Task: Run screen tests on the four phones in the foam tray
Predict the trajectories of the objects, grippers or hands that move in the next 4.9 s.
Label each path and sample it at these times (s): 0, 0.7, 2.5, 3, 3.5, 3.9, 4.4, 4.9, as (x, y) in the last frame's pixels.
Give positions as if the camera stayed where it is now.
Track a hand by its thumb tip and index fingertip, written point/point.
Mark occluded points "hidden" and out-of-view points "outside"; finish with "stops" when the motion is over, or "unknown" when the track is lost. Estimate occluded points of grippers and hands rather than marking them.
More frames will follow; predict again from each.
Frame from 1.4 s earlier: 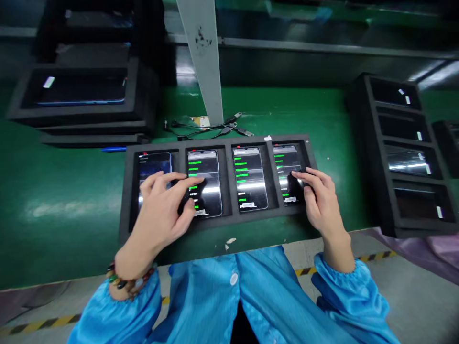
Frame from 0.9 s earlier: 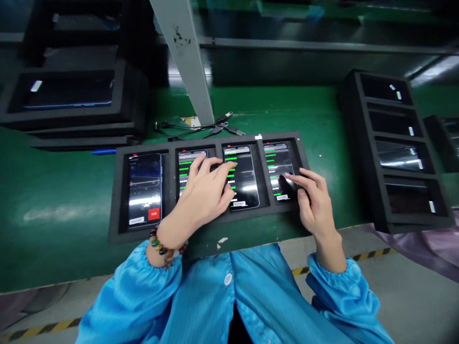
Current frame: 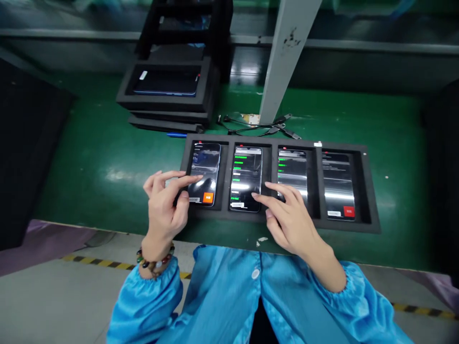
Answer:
left hand: (184, 190)/(198, 179) (170, 185)/(185, 174) (186, 168)/(195, 164) (191, 177)/(184, 154) (193, 180)/(184, 154) (187, 172)/(185, 155) (187, 174)/(194, 167) (192, 185)/(188, 161)
right hand: (272, 211)/(254, 197) (269, 204)/(254, 184) (369, 192)/(363, 178) unknown

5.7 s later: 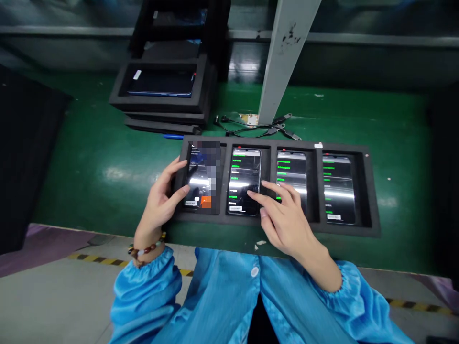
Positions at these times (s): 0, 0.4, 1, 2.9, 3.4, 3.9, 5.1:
black foam four-slot tray: (273, 183) (273, 183) (273, 183) hidden outside stops
black foam four-slot tray: (171, 50) (171, 50) (171, 50) (171, 50) (180, 86) (260, 199) (272, 187)
smartphone: (339, 188) (339, 188) (339, 188) hidden outside stops
smartphone: hidden hidden hidden hidden outside (187, 180) (209, 169)
smartphone: hidden hidden hidden hidden (143, 23) (232, 191) (249, 185)
smartphone: hidden hidden hidden hidden (164, 60) (284, 206) (294, 186)
smartphone: (161, 82) (161, 82) (161, 82) (161, 82) (202, 118) (344, 219) (339, 190)
right hand: (266, 212)/(247, 194) (313, 218)/(295, 204) (356, 223)/(340, 206) unknown

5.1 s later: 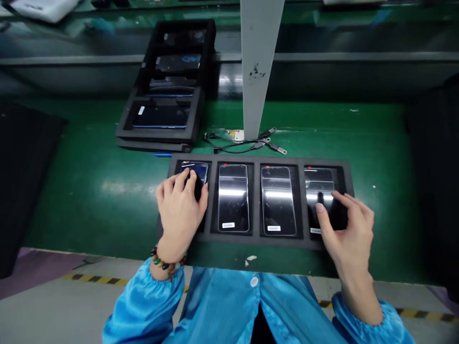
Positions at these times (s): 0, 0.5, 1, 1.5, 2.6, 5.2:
blue pen: (164, 155) (164, 155) (164, 155) (164, 155) (165, 156) (359, 263)
right hand: (319, 207)/(333, 193) (320, 209)/(328, 197) (332, 214)/(340, 198) (333, 215)/(338, 198) (230, 210)/(228, 204) (327, 233)/(346, 251)

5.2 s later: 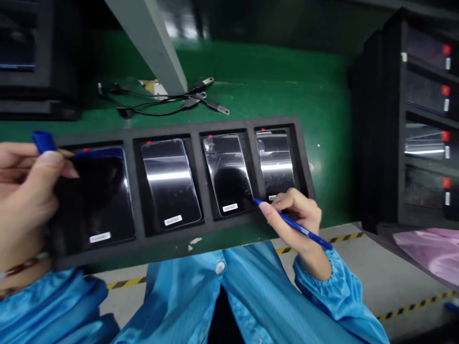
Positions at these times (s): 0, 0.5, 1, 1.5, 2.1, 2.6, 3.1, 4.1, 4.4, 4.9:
blue pen: (294, 225) (278, 221) (280, 220) (245, 229) (246, 228) (250, 225) (210, 246) (238, 212) (227, 201) (221, 224)
blue pen cap: hidden (62, 148) (64, 148) (94, 158) (97, 158) (90, 156) (124, 168) (150, 190) (168, 200) (167, 236)
right hand: (265, 202)/(283, 216) (252, 201)/(272, 223) (255, 200)/(275, 222) (215, 210)/(234, 233) (216, 208)/(234, 230) (218, 209)/(236, 231) (171, 231)/(186, 253) (183, 200)/(213, 223) (175, 187)/(212, 207) (165, 221)/(216, 231)

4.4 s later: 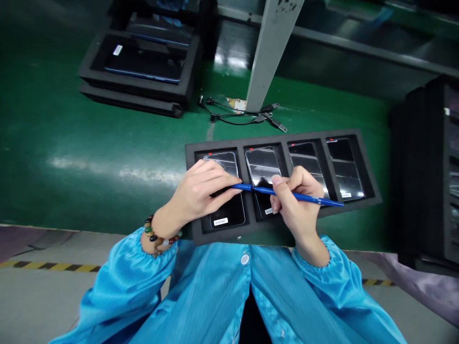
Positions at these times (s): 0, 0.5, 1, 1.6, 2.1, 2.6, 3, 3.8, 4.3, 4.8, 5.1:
smartphone: (224, 189) (224, 189) (224, 189) (193, 174) (187, 175) (186, 186) (179, 193) (184, 192) (182, 187) (185, 192) (185, 192)
smartphone: (265, 182) (265, 182) (265, 182) (265, 182) (265, 182) (265, 182) (235, 180) (232, 199) stops
smartphone: (308, 172) (308, 172) (308, 172) (308, 172) (308, 172) (281, 187) (288, 196) (282, 201) stops
smartphone: (345, 169) (345, 169) (345, 169) (330, 188) (331, 202) (341, 205) (341, 205) (341, 205) (341, 205) (324, 200) (323, 202)
blue pen: (298, 197) (291, 213) (246, 122) (242, 126) stops
blue pen cap: (242, 187) (254, 211) (226, 124) stops
left hand: (236, 190)/(241, 184) (256, 214)/(254, 219) (231, 132)/(226, 133) (211, 182)/(211, 158) (200, 178)/(207, 156) (205, 188)/(207, 168) (248, 189)/(252, 166) (200, 185)/(193, 165) (199, 181)/(193, 168) (258, 192)/(255, 175) (250, 189)/(252, 176)
right hand: (273, 175)/(291, 197) (268, 198)/(293, 217) (358, 167)/(356, 165) (321, 193)/(337, 176) (338, 198)/(342, 183) (278, 195)/(289, 175) (296, 196)/(298, 173) (268, 221)/(287, 193) (269, 217)/(281, 196) (319, 205)/(333, 186) (314, 209)/(329, 191)

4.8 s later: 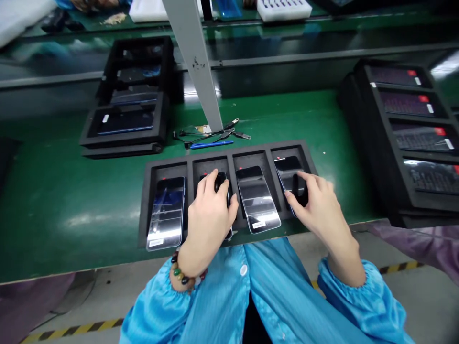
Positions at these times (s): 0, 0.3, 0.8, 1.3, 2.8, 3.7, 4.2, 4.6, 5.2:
black foam four-slot tray: (233, 193) (233, 193) (233, 193) (233, 193) (235, 188) (229, 182) stops
smartphone: (166, 212) (166, 212) (166, 212) (166, 212) (164, 203) (166, 196) stops
smartphone: (215, 204) (215, 204) (214, 205) (214, 205) (212, 201) (211, 192) stops
smartphone: (258, 199) (258, 199) (258, 199) (258, 199) (255, 196) (254, 189) stops
smartphone: (293, 186) (292, 188) (296, 188) (296, 188) (282, 181) (291, 180) stops
left hand: (232, 195)/(228, 181) (226, 194)/(227, 183) (205, 201)/(206, 185) (195, 206)/(198, 187) (146, 193)/(147, 182) unknown
right hand: (290, 192)/(299, 173) (287, 197)/(297, 177) (315, 194)/(320, 175) (308, 195)/(303, 176) (314, 158)/(306, 142) (318, 161)/(298, 161) unknown

